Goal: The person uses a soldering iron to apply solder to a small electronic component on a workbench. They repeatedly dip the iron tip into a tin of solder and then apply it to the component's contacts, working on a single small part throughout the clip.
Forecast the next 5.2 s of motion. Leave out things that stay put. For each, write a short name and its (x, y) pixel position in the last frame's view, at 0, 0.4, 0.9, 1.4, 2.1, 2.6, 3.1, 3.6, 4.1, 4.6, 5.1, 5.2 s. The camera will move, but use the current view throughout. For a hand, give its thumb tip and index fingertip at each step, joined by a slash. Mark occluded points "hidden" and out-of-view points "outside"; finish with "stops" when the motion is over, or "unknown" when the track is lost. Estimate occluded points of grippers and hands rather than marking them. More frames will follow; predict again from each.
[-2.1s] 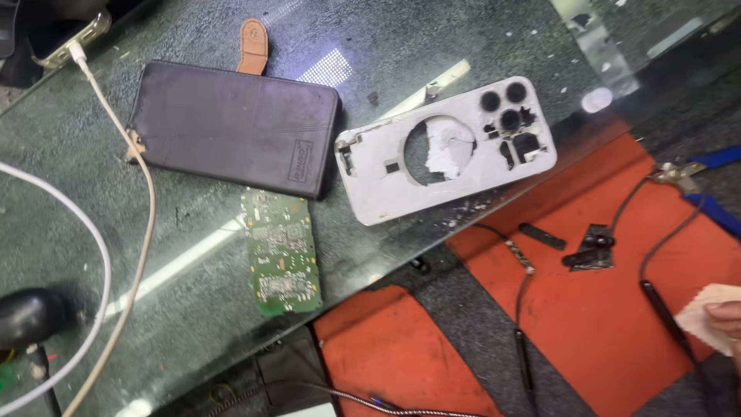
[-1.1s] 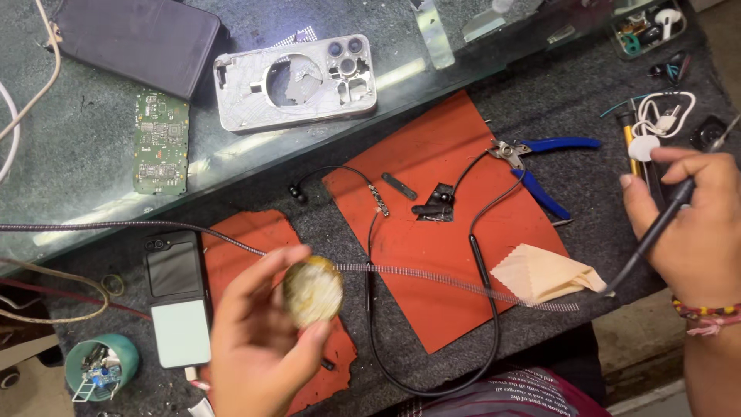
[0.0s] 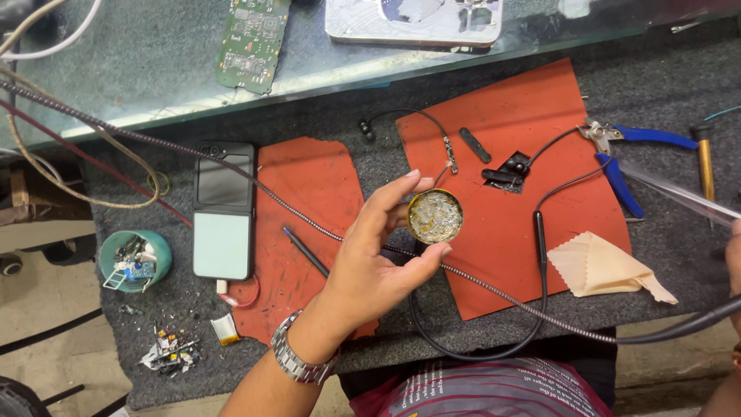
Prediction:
black soldering iron: (712, 317) (729, 296) (689, 242) (650, 292) (538, 292) (559, 304) (581, 290) (509, 288) (517, 290) (564, 289) (682, 284) (693, 292)
round yellow solder tin: (435, 217) (440, 221) (439, 226) (454, 237) (457, 247) (457, 249) (418, 216) (347, 192) (344, 185) stops
metal tweezers: (685, 197) (671, 208) (662, 199) (563, 232) (469, 249) (478, 259) (498, 247) (459, 233) (466, 234) (503, 223) (617, 220) (622, 225)
black neckband earphones: (541, 237) (541, 237) (541, 237) (541, 237) (541, 237) (541, 237) (541, 237) (541, 237) (523, 224) (534, 251) (539, 243) (538, 241)
left hand: (443, 251)/(415, 172) (446, 255)/(425, 179) (444, 260)/(420, 180) (451, 274)/(411, 173) (451, 284)/(414, 181) (447, 285)/(408, 180) (412, 247)/(360, 159) (369, 215)/(346, 171) (396, 220)/(390, 197) (426, 209)/(415, 198) (415, 244)/(412, 232) (416, 246)/(416, 232)
right hand: (715, 229)/(723, 240) (719, 227)/(732, 236) (671, 216)/(697, 226) (595, 249)/(629, 257) (490, 262)/(529, 275) (506, 271)/(542, 280) (524, 266)/(563, 273) (484, 255)/(504, 262) (501, 263)/(507, 266) (530, 249)/(556, 266) (648, 247)/(676, 268) (657, 249)/(683, 265)

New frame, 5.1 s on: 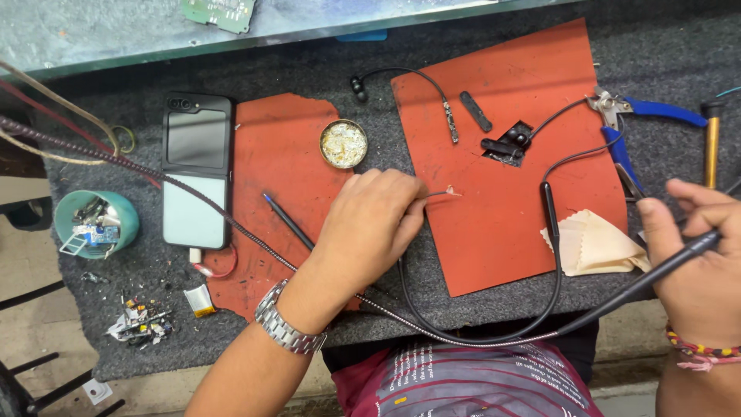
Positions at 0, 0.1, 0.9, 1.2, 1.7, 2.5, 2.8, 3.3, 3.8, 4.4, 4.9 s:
black soldering iron: (685, 255) (695, 263) (578, 219) (542, 237) (539, 222) (535, 234) (533, 234) (531, 233) (525, 243) (525, 245) (560, 225)
black neckband earphones: (550, 211) (548, 209) (542, 207) (536, 170) (534, 153) (534, 155) (533, 155) (532, 160) (532, 167) (533, 169) (541, 152)
left hand: (422, 208)/(419, 196) (423, 210)/(424, 196) (430, 204)/(424, 196) (430, 202)/(424, 194) (432, 197)/(429, 187) (440, 198)/(438, 192) (441, 198)/(441, 190) (443, 194)/(448, 176) (451, 195)/(449, 179) (446, 197)/(448, 183) (428, 197)/(442, 184)
right hand: (656, 217)/(681, 239) (664, 220)/(688, 236) (545, 248)/(531, 193) (507, 243)/(508, 207) (495, 205)/(502, 190) (482, 214)/(510, 205) (482, 217)/(508, 209) (484, 213)/(507, 209) (482, 219)/(500, 218) (491, 228)/(503, 223) (529, 246)/(519, 193)

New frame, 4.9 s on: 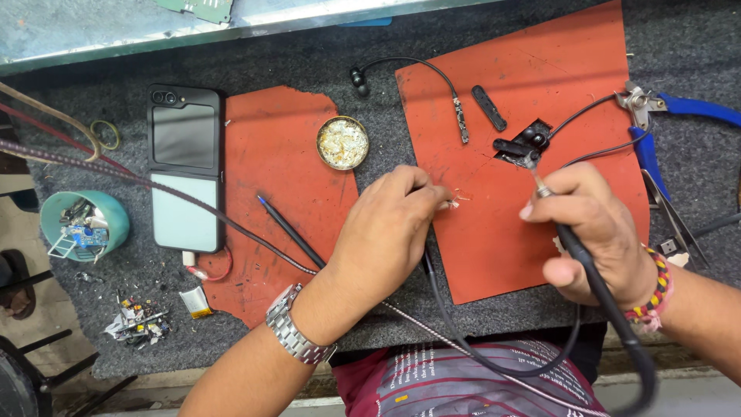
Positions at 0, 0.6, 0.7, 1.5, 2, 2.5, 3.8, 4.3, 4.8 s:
black soldering iron: (577, 253) (564, 261) (551, 255) (533, 252) (526, 258) (524, 264) (524, 261) (539, 251) (539, 247)
black neckband earphones: (560, 174) (555, 180) (554, 179) (548, 182) (548, 188) (548, 189) (548, 189) (546, 183) (545, 181)
left hand: (430, 212)/(446, 197) (430, 210)/(441, 194) (433, 207)/(443, 190) (430, 203)/(444, 180) stops
right hand: (541, 276)/(532, 212) (522, 243)/(506, 218) (518, 237)/(513, 220) (494, 240)/(509, 233) (490, 246)/(498, 236) (488, 247)/(498, 238) (490, 247)/(502, 242) (500, 237)/(521, 227) (498, 233)/(520, 224)

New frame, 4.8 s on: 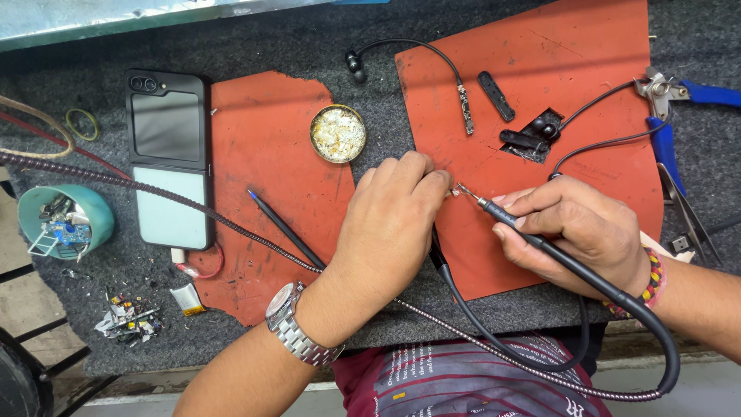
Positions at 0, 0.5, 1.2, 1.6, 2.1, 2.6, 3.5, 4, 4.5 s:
black soldering iron: (546, 248) (546, 248) (544, 249) (544, 253) (526, 271) (526, 274) (526, 269) stops
right hand: (503, 232)/(527, 223) (503, 233)/(527, 223) (501, 232)/(525, 227) (503, 237)/(521, 231) (499, 256)/(502, 248) stops

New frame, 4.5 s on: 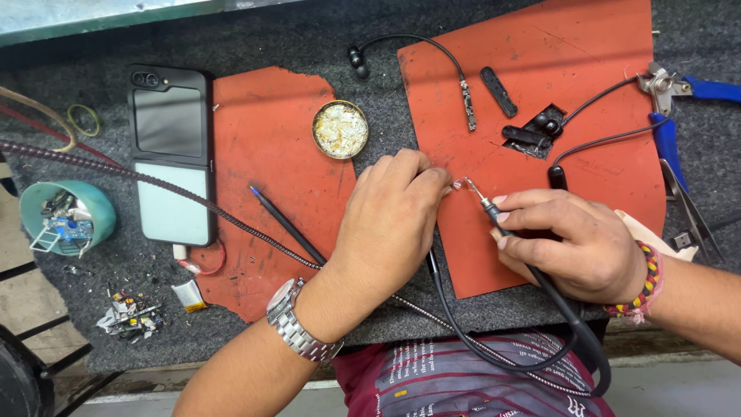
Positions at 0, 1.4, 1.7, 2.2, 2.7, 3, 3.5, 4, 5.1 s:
black soldering iron: (530, 264) (544, 253) (542, 255) (544, 257) (541, 258) (544, 256) (543, 254) (543, 258) (545, 264)
round yellow solder tin: (340, 130) (460, 187) (462, 188) (466, 189) (467, 190) (467, 189) (466, 188) (466, 187) (456, 183)
left hand: (442, 195)/(445, 177) (472, 225)/(445, 149) (474, 227)/(447, 163) (476, 228)/(448, 174) (476, 229)/(452, 175) (475, 230)/(452, 177) (475, 228)/(446, 179) (474, 229)/(447, 182) (467, 222)/(436, 178)
right hand: (501, 249)/(508, 244) (510, 235)/(511, 225) (510, 239)/(514, 228) (510, 240)/(514, 229) (511, 244)/(512, 234) (511, 242)/(514, 233) (512, 242)/(514, 233) (511, 248)/(513, 238) (514, 257)/(518, 247)

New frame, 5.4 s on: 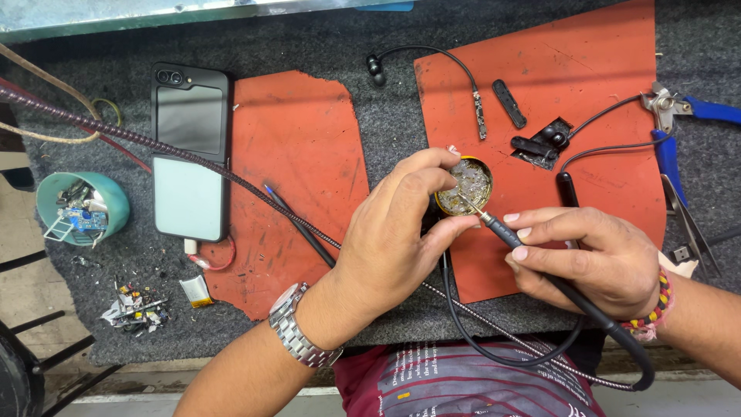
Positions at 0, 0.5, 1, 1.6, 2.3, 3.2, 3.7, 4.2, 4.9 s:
black soldering iron: (544, 268) (544, 266) (547, 257) (545, 259) (567, 228) (552, 265) (560, 258) (544, 257) (543, 264)
round yellow solder tin: (463, 186) (465, 189) (462, 186) (462, 185) (423, 162) (391, 150) stops
left hand: (472, 225)/(447, 180) (471, 227)/(452, 183) (468, 226)/(454, 181) (469, 228)/(452, 181) (439, 197)/(417, 157) (450, 174)/(435, 159) (449, 201)/(446, 190) (447, 210)/(449, 190) (449, 211)/(449, 200)
right hand: (515, 263)/(521, 254) (512, 259)/(514, 248) (516, 253)/(522, 239) (513, 254)/(516, 242) (550, 231)/(558, 219) (522, 254)/(531, 245) (531, 245)/(538, 235) (524, 253)/(524, 241) (521, 258)/(521, 246)

